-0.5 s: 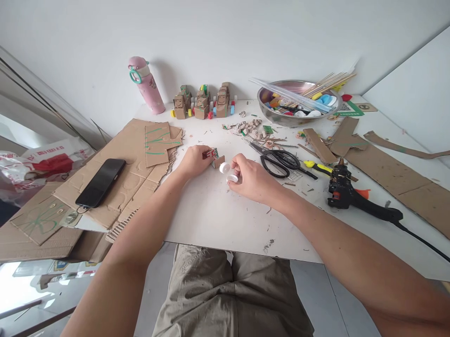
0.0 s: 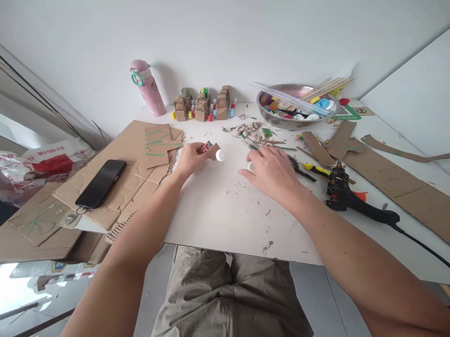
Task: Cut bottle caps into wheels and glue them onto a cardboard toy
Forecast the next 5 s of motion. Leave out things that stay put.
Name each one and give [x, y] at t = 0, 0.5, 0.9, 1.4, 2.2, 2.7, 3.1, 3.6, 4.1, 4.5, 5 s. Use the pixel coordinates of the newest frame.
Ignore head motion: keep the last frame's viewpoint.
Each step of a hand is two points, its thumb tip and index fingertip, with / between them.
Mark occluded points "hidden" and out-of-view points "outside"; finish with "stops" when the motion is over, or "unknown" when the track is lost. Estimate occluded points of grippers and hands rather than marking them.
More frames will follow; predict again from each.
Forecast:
small cardboard toy frame with white wheel: [212, 150] [217, 150] [220, 151] [217, 149] [222, 167] [226, 177] [222, 177] stops
white bottle cap: [250, 166] [240, 153] stops
left hand: [210, 154]/[203, 157] [217, 155]/[206, 158] [223, 157]/[216, 159] [222, 157]/[214, 158] [221, 166]/[224, 167] [224, 176]/[228, 170] [223, 173]/[221, 167] [212, 164]/[210, 160] [207, 181]/[207, 173] stops
right hand: [238, 169]/[241, 165] [231, 169]/[232, 158] [224, 165]/[230, 162] [239, 152]/[242, 158] [238, 166]/[229, 164] [237, 172]/[222, 164] [233, 176]/[226, 177] [236, 172]/[233, 174] stops

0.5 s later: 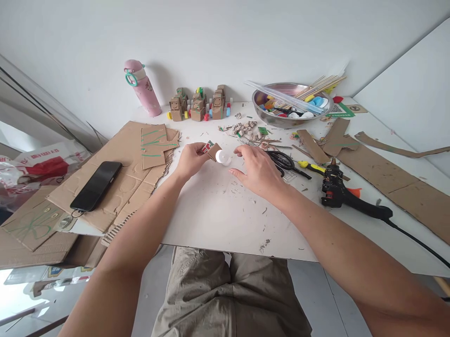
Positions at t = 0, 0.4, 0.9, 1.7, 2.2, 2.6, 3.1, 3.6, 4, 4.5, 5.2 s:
small cardboard toy frame with white wheel: [213, 150] [216, 151] [213, 149] [219, 167] [223, 177] [219, 177] stops
left hand: [213, 154]/[202, 158] [219, 157]/[212, 158] [218, 157]/[210, 158] [218, 166]/[220, 166] [221, 176]/[225, 169] [220, 173]/[218, 167] [209, 164]/[206, 160] [204, 181]/[204, 172] stops
right hand: [228, 169]/[228, 157] [220, 165]/[227, 162] [235, 151]/[238, 158] [235, 165]/[226, 163] [233, 171]/[218, 164] [230, 175]/[223, 176] [233, 171]/[230, 174] [232, 174]/[229, 177] stops

